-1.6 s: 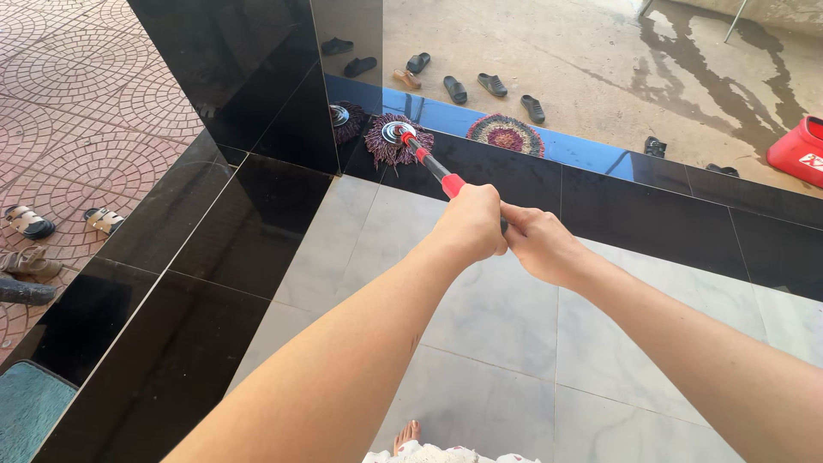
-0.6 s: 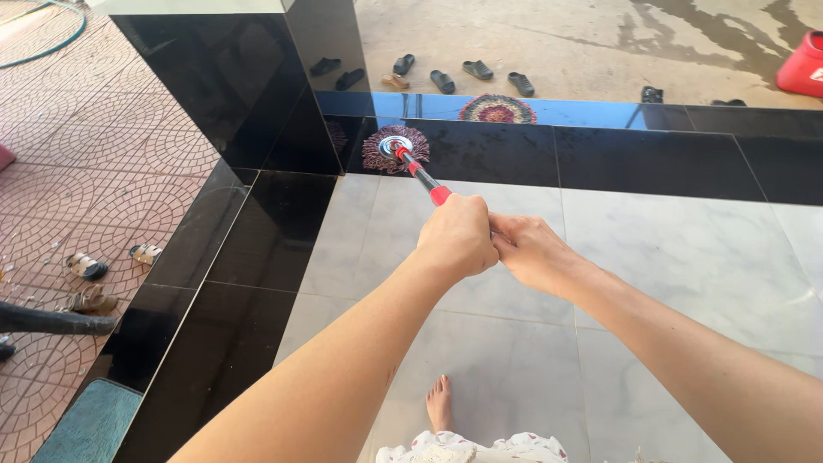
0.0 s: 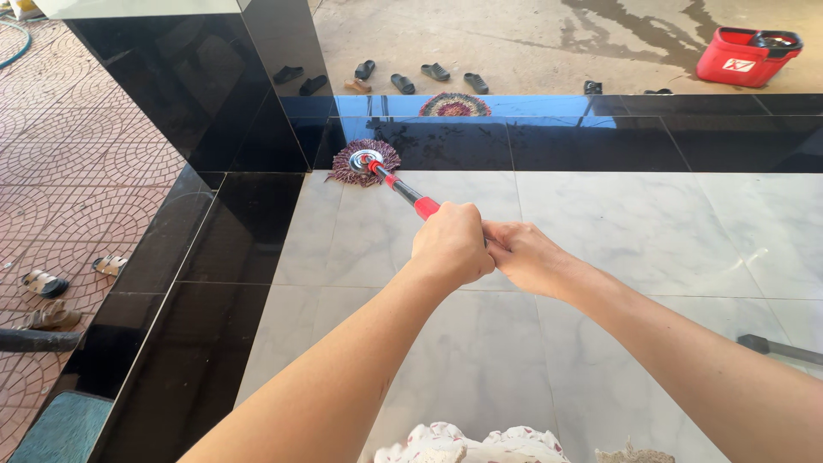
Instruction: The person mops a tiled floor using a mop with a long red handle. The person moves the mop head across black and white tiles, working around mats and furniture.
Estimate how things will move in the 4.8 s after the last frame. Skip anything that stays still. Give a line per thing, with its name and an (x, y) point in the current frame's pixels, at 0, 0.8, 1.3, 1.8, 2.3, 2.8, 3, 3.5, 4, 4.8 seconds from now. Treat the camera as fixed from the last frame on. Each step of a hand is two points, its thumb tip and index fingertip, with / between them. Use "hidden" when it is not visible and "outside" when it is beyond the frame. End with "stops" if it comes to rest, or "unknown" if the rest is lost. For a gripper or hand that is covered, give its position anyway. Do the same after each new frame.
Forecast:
spin mop with red handle: (395, 184) (325, 272) (291, 284) (347, 207) (396, 160) (377, 112) (359, 94) (333, 72) (339, 93) (303, 206)
left hand: (474, 263)/(470, 253) (411, 363)/(399, 340) (375, 356)/(375, 344) (440, 247)/(441, 250) (480, 196)/(481, 196) (439, 161)/(436, 151) (412, 144)/(407, 130) (375, 118)/(374, 118) (372, 151)/(383, 143) (364, 274)/(357, 265)
right hand: (480, 243)/(462, 240) (421, 334)/(413, 332) (405, 338)/(402, 342) (444, 228)/(436, 229) (487, 176)/(471, 174) (446, 134)/(428, 123) (416, 111)/(398, 101) (377, 101)/(364, 96) (376, 135)/(362, 128) (384, 255)/(346, 229)

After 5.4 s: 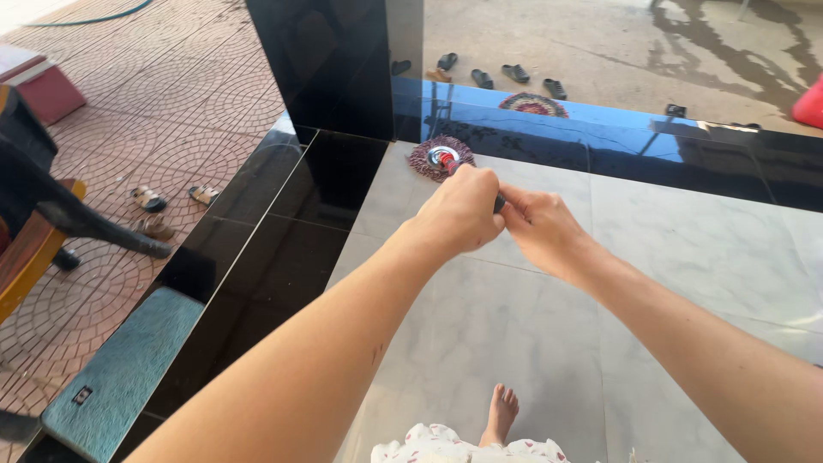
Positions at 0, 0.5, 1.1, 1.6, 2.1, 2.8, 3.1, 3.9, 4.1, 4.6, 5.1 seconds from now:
spin mop with red handle: (453, 165) (459, 221) (569, 307) (545, 227) (505, 149) (529, 98) (532, 81) (503, 70) (495, 74) (469, 73) (482, 106)
left hand: (489, 220)/(480, 216) (516, 286)/(510, 281) (669, 404)/(657, 397) (649, 291)/(642, 295) (587, 200)/(582, 206) (597, 145)/(593, 149) (588, 131)/(581, 133) (532, 123)/(524, 123) (523, 128)/(517, 132) (491, 123)/(484, 129) (513, 168)/(505, 173)
right hand: (512, 211)/(487, 187) (532, 269)/(505, 260) (687, 377)/(662, 386) (653, 272)/(631, 281) (592, 184)/(577, 197) (598, 134)/(577, 125) (595, 121)/(569, 104) (542, 117)/(520, 96) (534, 114)/(513, 97) (490, 110)/(480, 92) (524, 165)/(503, 136)

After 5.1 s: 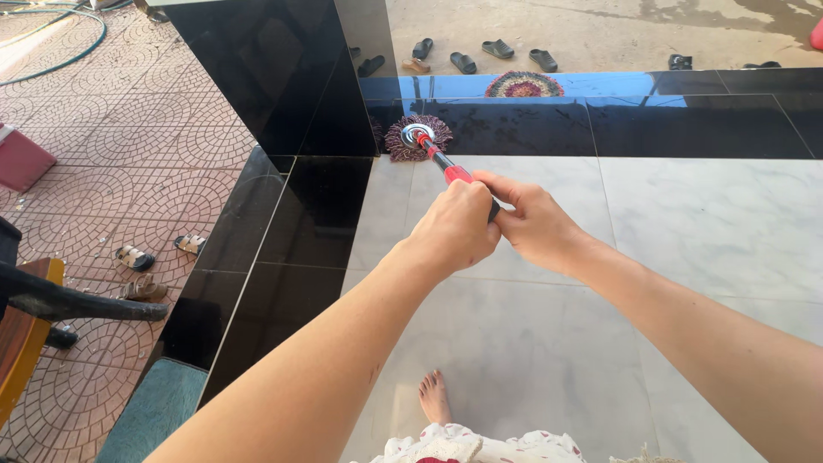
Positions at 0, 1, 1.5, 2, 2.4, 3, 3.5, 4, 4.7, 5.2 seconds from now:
spin mop with red handle: (432, 150) (389, 329) outside outside outside outside (89, 343) (161, 218) (248, 112) (256, 80)
left hand: (481, 228)/(473, 234) (484, 448)/(475, 420) outside outside outside outside (80, 426)/(105, 390) (124, 281)/(148, 257) (236, 179)/(256, 165) (240, 144)/(254, 137)
right hand: (495, 221)/(465, 182) (494, 423)/(476, 368) outside outside outside outside (79, 413)/(104, 357) (138, 266)/(155, 233) (195, 166)/(256, 133) (201, 125)/(264, 112)

